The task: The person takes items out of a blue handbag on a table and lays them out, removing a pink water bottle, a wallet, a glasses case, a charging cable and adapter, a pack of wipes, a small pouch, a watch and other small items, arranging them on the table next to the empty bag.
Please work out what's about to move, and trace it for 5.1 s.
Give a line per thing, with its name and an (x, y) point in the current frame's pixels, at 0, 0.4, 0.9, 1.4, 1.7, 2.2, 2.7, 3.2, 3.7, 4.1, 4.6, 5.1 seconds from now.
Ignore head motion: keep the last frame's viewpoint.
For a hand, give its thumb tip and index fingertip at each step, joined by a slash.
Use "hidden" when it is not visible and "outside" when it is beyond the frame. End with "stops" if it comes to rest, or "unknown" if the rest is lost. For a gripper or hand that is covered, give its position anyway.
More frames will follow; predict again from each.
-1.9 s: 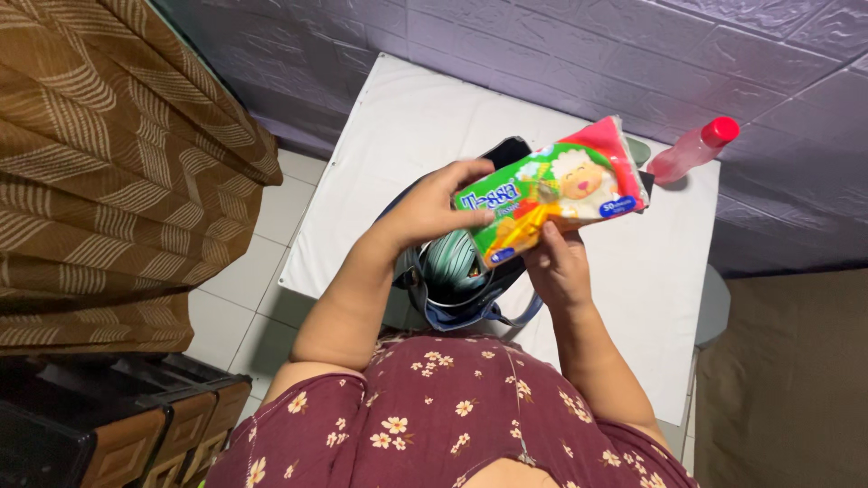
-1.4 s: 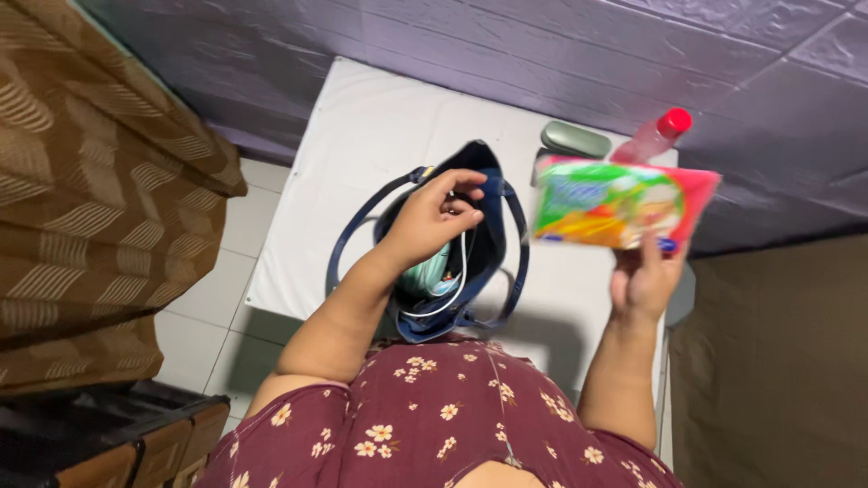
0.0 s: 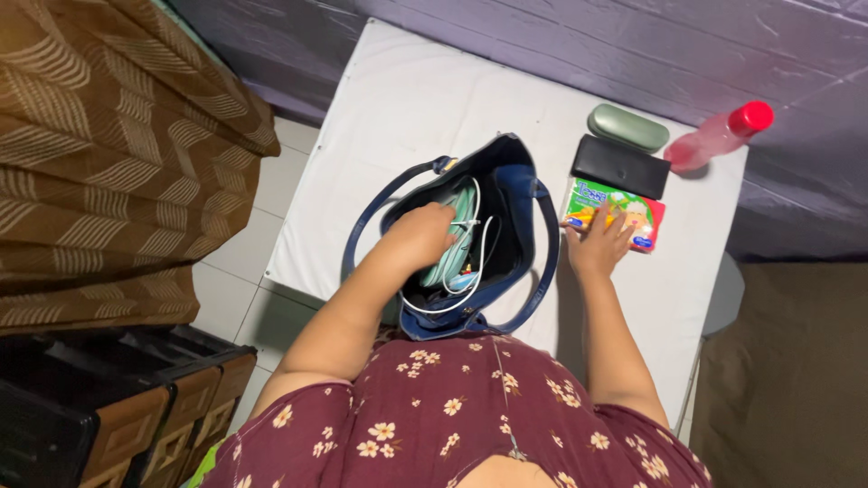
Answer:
colorful pack of wipes: (614, 216) (601, 255) stops
white charger with cable: (472, 244) (472, 244) (454, 210) (445, 198) (438, 207) (453, 283) (353, 151) (421, 298) (448, 221) (442, 304) (360, 191) (469, 296)
left hand: (455, 241)/(449, 223) (453, 229)/(450, 208) (448, 194)/(447, 195) (447, 197)/(443, 176) (471, 201)/(471, 154) (466, 259)/(495, 232) (397, 107)/(383, 56) (451, 174)/(488, 221) (503, 191)/(500, 144) (455, 256)/(499, 252) (436, 127)/(413, 91) (476, 221)/(524, 237)
right hand: (565, 228)/(604, 199) (558, 240)/(594, 205) (557, 252)/(589, 216) (559, 254)/(588, 217) (551, 242)/(574, 200) (569, 217)/(562, 210) (470, 274)/(463, 259) (539, 191)/(548, 181) (521, 278)/(505, 258) (548, 232)/(545, 217) (534, 304)/(538, 293) (538, 208)/(535, 192)

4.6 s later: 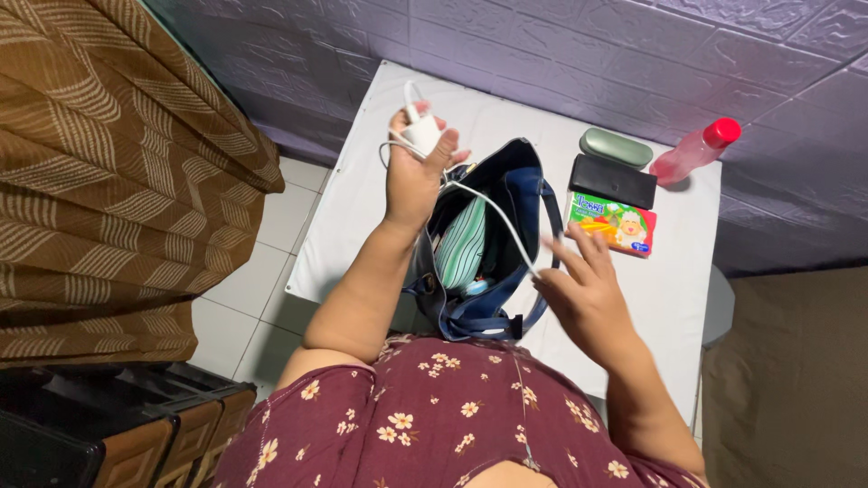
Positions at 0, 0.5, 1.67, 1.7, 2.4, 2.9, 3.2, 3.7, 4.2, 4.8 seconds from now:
white charger with cable: (423, 137) (501, 226) (508, 255) (506, 253) (494, 191) (514, 224) (506, 217) (508, 219) (531, 228) (514, 263)
left hand: (450, 132)/(428, 105) (491, 204)/(532, 221) (494, 195)/(542, 251) (489, 195)/(538, 255) (490, 163)/(512, 174) (509, 190)/(533, 219) (499, 188)/(524, 217) (499, 201)/(527, 222) (528, 245)/(548, 237) (501, 283)/(533, 288)
right hand: (542, 289)/(546, 278) (540, 205)/(536, 192) (573, 220)/(569, 211) (579, 210)/(574, 200) (525, 266)/(517, 250) (551, 232)/(580, 206) (548, 235)/(554, 228) (539, 242)/(543, 243) (559, 231)/(562, 213) (536, 264)/(510, 239)

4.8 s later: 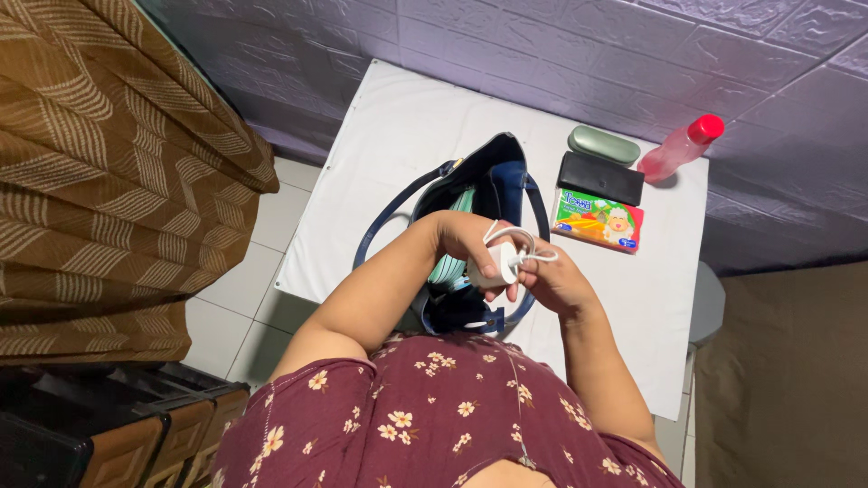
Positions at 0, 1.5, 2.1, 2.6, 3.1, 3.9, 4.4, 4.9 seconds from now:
white charger with cable: (503, 260) (523, 214) (526, 194) (528, 194) (578, 163) (519, 178) (531, 167) (531, 167)
left hand: (489, 279)/(521, 285) (530, 211)/(532, 196) (525, 178)/(530, 172) (525, 179)/(529, 172) (529, 173)/(515, 154) (473, 184)/(482, 168) (452, 221)/(453, 212) (438, 223)/(438, 219)
right hand: (525, 261)/(500, 236) (549, 235)/(566, 213) (559, 224)/(578, 220) (542, 223)/(553, 192) (575, 180)/(587, 165) (517, 183)/(546, 177) (500, 217)/(496, 206) (459, 293)/(457, 288)

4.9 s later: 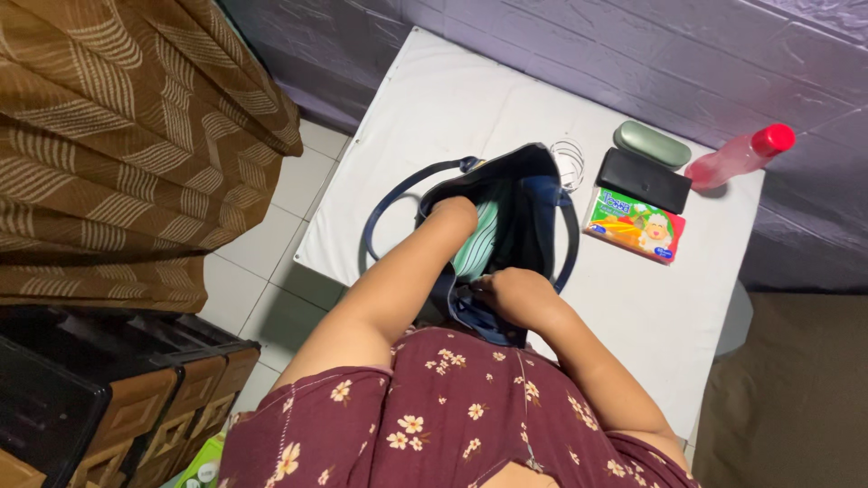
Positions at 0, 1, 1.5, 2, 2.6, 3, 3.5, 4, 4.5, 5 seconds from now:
black smartphone: hidden (507, 218) (626, 217) (558, 152) (510, 163) (505, 167) (525, 147) stops
left hand: (465, 216)/(465, 212) (509, 210)/(539, 214) (554, 221)/(568, 203) (483, 207)/(493, 191) (490, 204)/(495, 187) (490, 204)/(495, 186) (505, 211)/(511, 204) (542, 259)/(542, 247) (531, 266)/(534, 253) (502, 278)/(507, 264)
right hand: (481, 295)/(479, 289) (558, 233)/(573, 191) (673, 211)/(683, 202) (579, 135)/(594, 128) (528, 144)/(543, 147) (536, 151)/(539, 152) (546, 210)/(540, 204) (523, 337)/(526, 311) (523, 323)/(519, 305) (526, 311)/(522, 289)

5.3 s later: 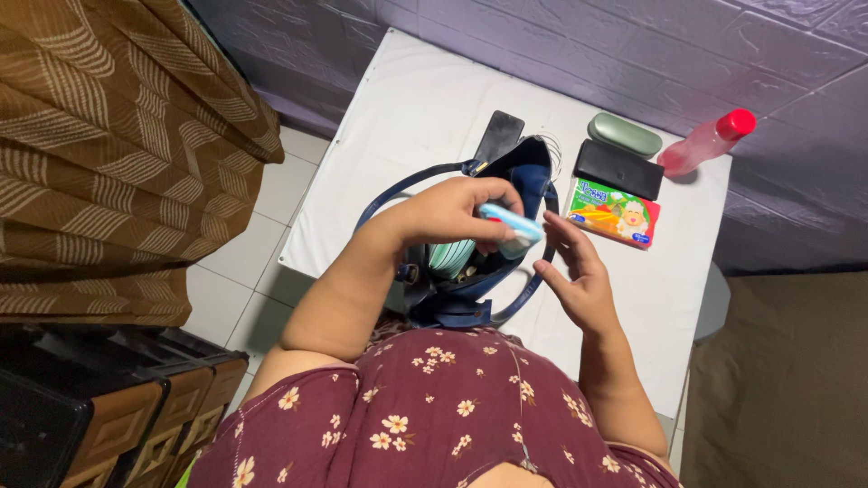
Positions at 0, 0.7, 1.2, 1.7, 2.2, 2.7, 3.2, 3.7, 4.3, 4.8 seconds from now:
blue cake-slice keychain: (511, 228) (543, 219) (631, 207) (567, 229) (573, 190) (532, 198) (514, 197) hidden hidden hidden
left hand: (507, 237)/(515, 221) (523, 194)/(542, 199) (535, 205)/(544, 230) (567, 195)/(585, 221) (573, 174)/(555, 168) (530, 202)/(543, 196) (513, 206)/(526, 196) (469, 260)/(467, 260) (511, 275)/(510, 267) (489, 261)/(495, 226)
right hand: (534, 267)/(550, 221) (573, 265)/(589, 229) (622, 229)/(630, 199) (571, 240)/(577, 223) (574, 198)/(583, 171) (523, 202)/(539, 188) (526, 193)/(535, 190) (492, 290)/(486, 284) (492, 296)/(488, 290) (513, 258)/(514, 227)

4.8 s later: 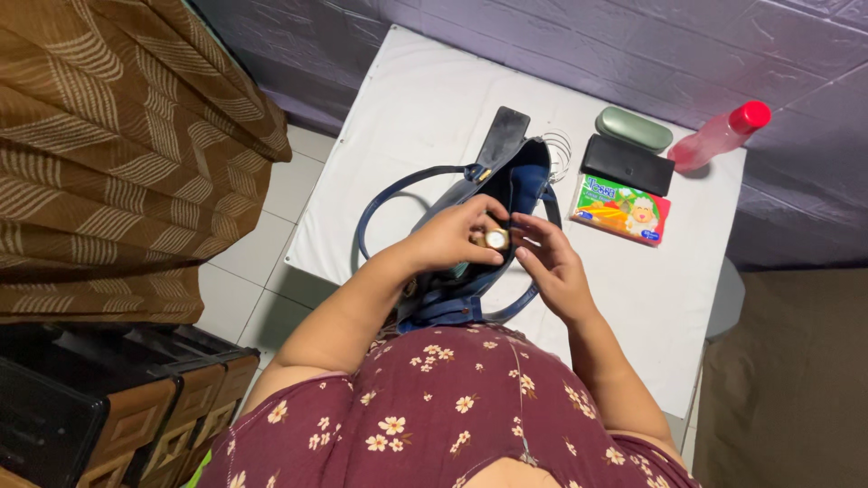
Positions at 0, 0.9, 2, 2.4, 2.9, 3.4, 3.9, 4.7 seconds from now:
gold wristwatch: (496, 240) (599, 252) (542, 224) (549, 201) (550, 207) (558, 186) stops
mint striped unicorn pouch: (474, 216) (474, 216) (474, 216) (474, 216) (474, 216) (474, 216) (473, 233) (468, 195)
navy blue handbag: (475, 240) (475, 240) (475, 240) (475, 240) (475, 240) (460, 234) (488, 237) (476, 218)
left hand: (495, 259)/(501, 224) (584, 247)/(576, 235) (537, 236)/(543, 213) (537, 237)/(545, 212) (542, 231)/(553, 210) (471, 215)/(476, 211) (449, 248)/(450, 250) (480, 212)/(473, 229)
right hand: (519, 255)/(520, 224) (629, 261)/(636, 243) (546, 227)/(542, 222) (557, 188)/(551, 190) (548, 217)/(550, 209) (492, 257)/(483, 234) (521, 272)/(524, 272) (464, 280)/(509, 198)

